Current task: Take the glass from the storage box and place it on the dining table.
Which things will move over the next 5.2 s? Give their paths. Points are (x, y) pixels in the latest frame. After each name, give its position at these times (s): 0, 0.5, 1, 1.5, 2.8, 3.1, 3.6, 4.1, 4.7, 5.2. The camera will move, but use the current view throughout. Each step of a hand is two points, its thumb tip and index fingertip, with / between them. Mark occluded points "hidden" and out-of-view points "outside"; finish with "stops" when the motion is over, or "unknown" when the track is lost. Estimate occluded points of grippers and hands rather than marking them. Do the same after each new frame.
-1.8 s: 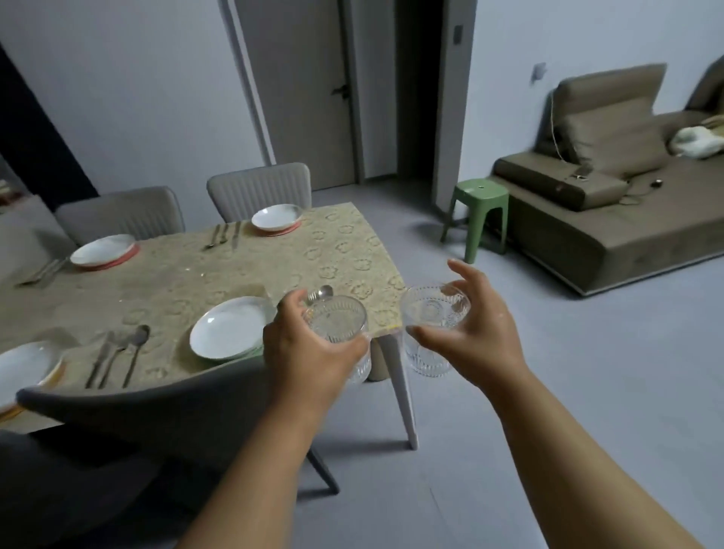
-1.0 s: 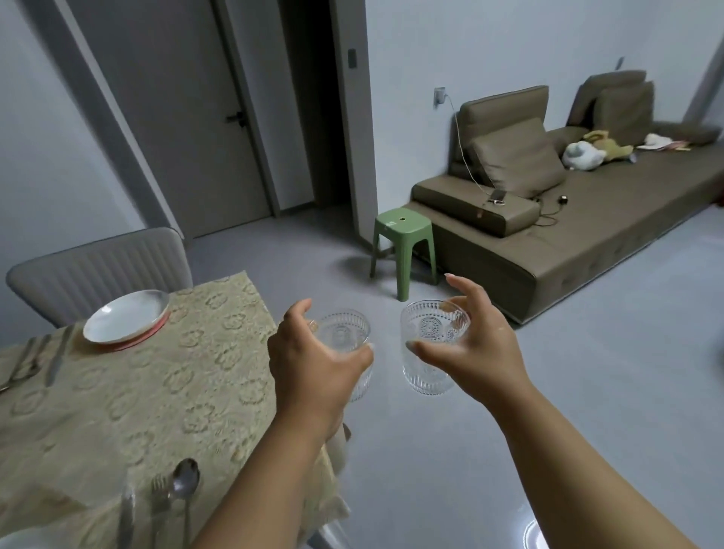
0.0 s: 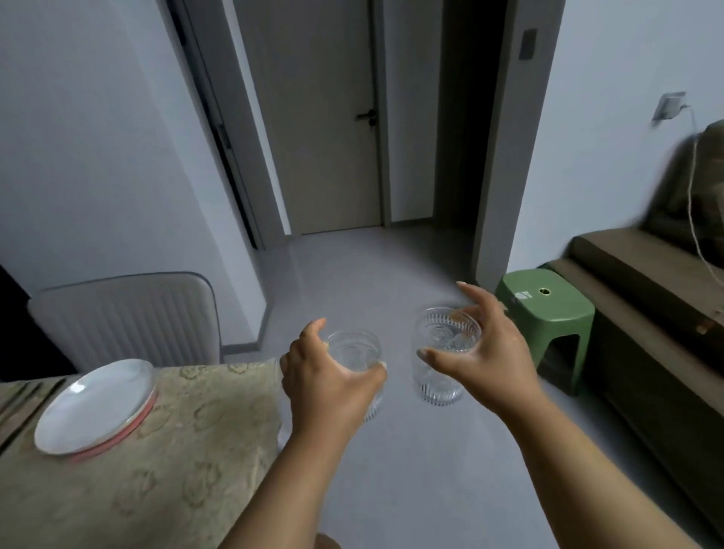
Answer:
clear ribbed glass: (355, 364) (314, 256) (277, 216) (189, 210) outside outside outside stops
clear ribbed glass: (443, 354) (369, 234) (312, 193) (215, 187) outside outside outside outside outside outside
left hand: (380, 359)/(321, 316) (328, 239)/(286, 223) (286, 195)/(249, 195) (187, 187)/(154, 190) outside outside outside outside outside outside
right hand: (418, 354)/(459, 281) (354, 233)/(375, 194) (303, 193)/(307, 166) (205, 189)/(204, 164) outside outside outside outside outside outside

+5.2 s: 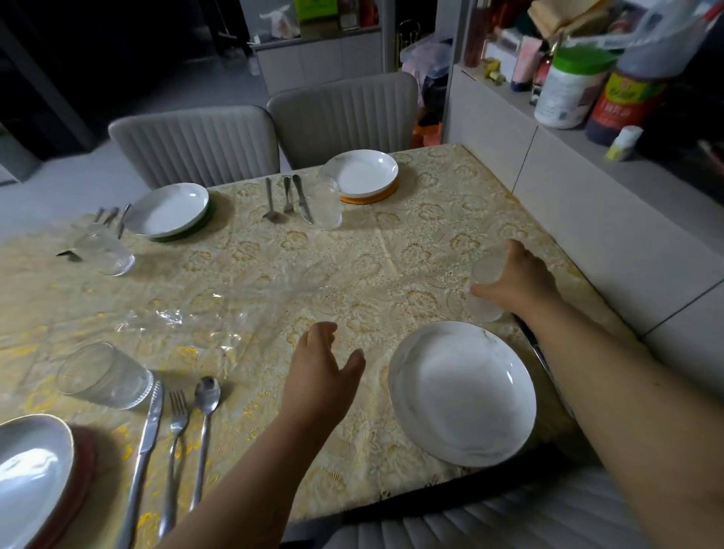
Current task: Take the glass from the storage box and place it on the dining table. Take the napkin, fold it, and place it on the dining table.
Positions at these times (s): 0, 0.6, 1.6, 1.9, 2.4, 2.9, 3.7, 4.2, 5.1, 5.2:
left hand: (360, 344)/(332, 317) (36, 463)/(13, 435) outside outside outside outside outside (85, 67)/(96, 67) (257, 35)/(262, 37) (274, 38)/(278, 40)
right hand: (465, 289)/(510, 242) (81, 337)/(116, 305) outside outside outside outside outside (94, 65)/(91, 69) (249, 31)/(250, 35) (266, 33)/(265, 36)

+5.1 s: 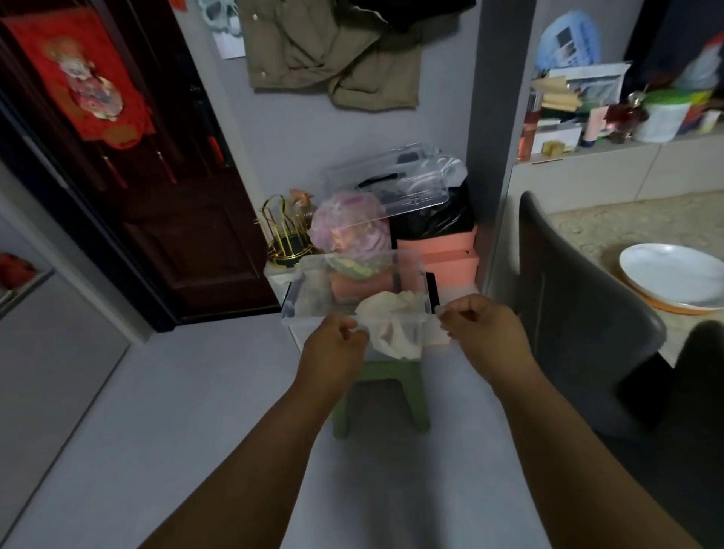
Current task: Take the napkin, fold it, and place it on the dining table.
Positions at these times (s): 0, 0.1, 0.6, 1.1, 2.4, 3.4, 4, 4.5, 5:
cream cloth napkin: (390, 323) (390, 323) (390, 323) (388, 320) (438, 223) outside hidden hidden hidden
left hand: (365, 328)/(361, 325) (367, 305)/(362, 305) (392, 276)/(385, 287) (392, 318)/(383, 322) (436, 128)/(445, 142) outside unknown
right hand: (443, 311)/(441, 318) (432, 289)/(432, 296) (428, 226)/(431, 233) (439, 250)/(442, 256) (477, 144)/(479, 162) outside unknown

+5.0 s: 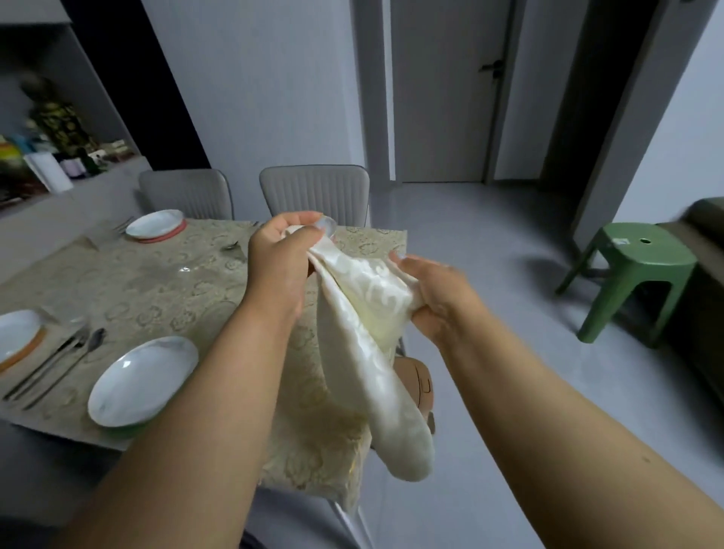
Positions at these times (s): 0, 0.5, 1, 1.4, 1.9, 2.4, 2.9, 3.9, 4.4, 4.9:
cream cloth napkin: (365, 340) (324, 228) (335, 294) (333, 305) (337, 298) (337, 294) (327, 303) (318, 323) (347, 283) (340, 264)
left hand: (321, 230)/(324, 221) (281, 162)/(283, 155) (303, 287)/(298, 275) (310, 297)/(309, 304) (317, 280)/(315, 287) (309, 268)/(319, 270) (263, 289)/(277, 283) (240, 297)/(255, 301) (299, 285)/(309, 289) (279, 285)/(279, 292)
right hand: (388, 260)/(385, 261) (357, 181)/(356, 168) (347, 264)/(346, 262) (347, 269)/(353, 272) (337, 274)/(343, 275) (324, 258)/(323, 262) (328, 264)/(336, 265) (294, 330)/(294, 325) (320, 265)/(314, 262) (309, 222)/(316, 222)

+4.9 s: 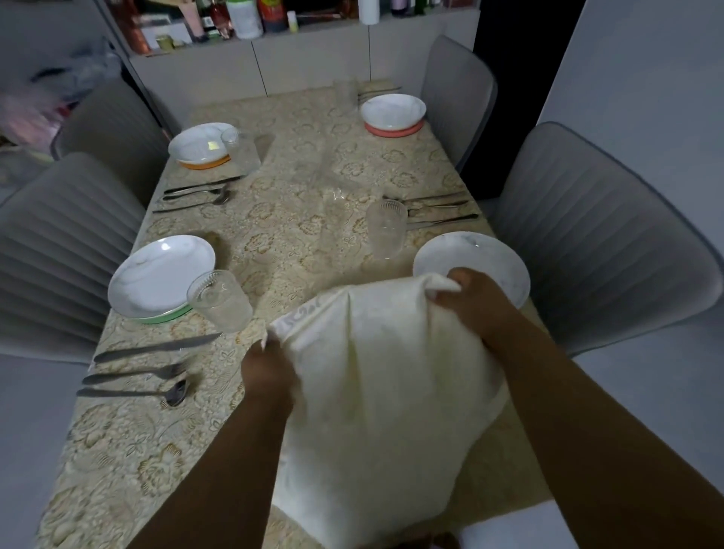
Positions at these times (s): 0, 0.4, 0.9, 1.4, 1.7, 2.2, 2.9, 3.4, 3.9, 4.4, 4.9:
cream cloth napkin: (379, 396) (352, 340) (337, 361) (289, 363) (274, 376) (232, 423) (261, 423) (260, 394) (277, 383) (241, 396) (210, 431)
cream cloth napkin: hidden (454, 278) (462, 306) stops
left hand: (272, 331)/(281, 333) (287, 333)/(283, 344) (286, 344)/(283, 357) (206, 310)/(215, 311) (143, 318)/(151, 315) (72, 417)/(100, 429) (203, 423)/(181, 399) (136, 381)/(145, 383) (211, 487)/(161, 485) (195, 476)/(187, 487) (158, 419)/(140, 468)
right hand: (425, 288)/(439, 298) (487, 221)/(498, 219) (371, 323)/(376, 294) (325, 329)/(344, 286) (361, 367)/(366, 335) (341, 349)/(362, 377) (383, 402)/(418, 401) (417, 295)/(423, 291) (355, 389)/(336, 403) (306, 383)/(298, 386) (240, 475)/(264, 426)

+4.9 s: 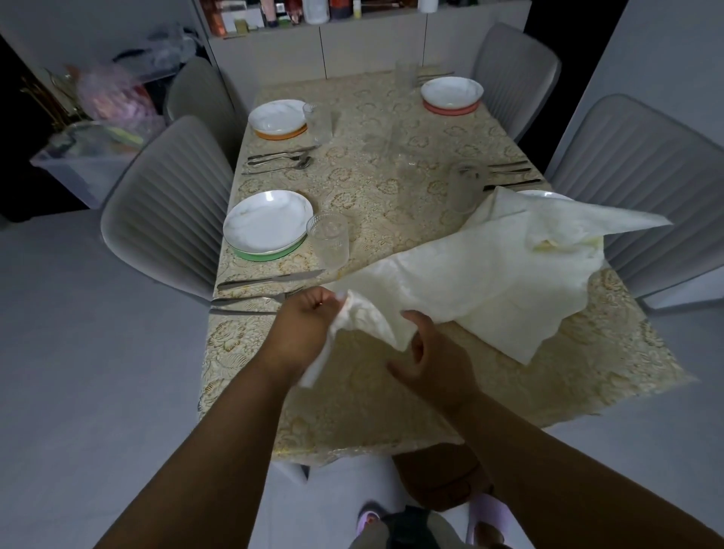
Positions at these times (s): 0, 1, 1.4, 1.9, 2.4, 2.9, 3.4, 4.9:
cream cloth napkin: (390, 297) (423, 316) (428, 314) (384, 319) (418, 340) (489, 431) (460, 387) (421, 347)
left hand: (345, 290)/(343, 318) (363, 315)/(350, 333) (369, 291)/(357, 324) (327, 257)/(325, 287) (337, 310)/(331, 318) (362, 426)/(345, 435) (374, 388)/(386, 383) (325, 325)/(321, 334)
right hand: (389, 350)/(401, 319) (381, 313)/(383, 323) (368, 336)/(382, 323) (483, 302)/(476, 298) (621, 269)/(600, 261) (720, 297)/(693, 281) (571, 319)/(561, 307) (555, 289)/(556, 302)

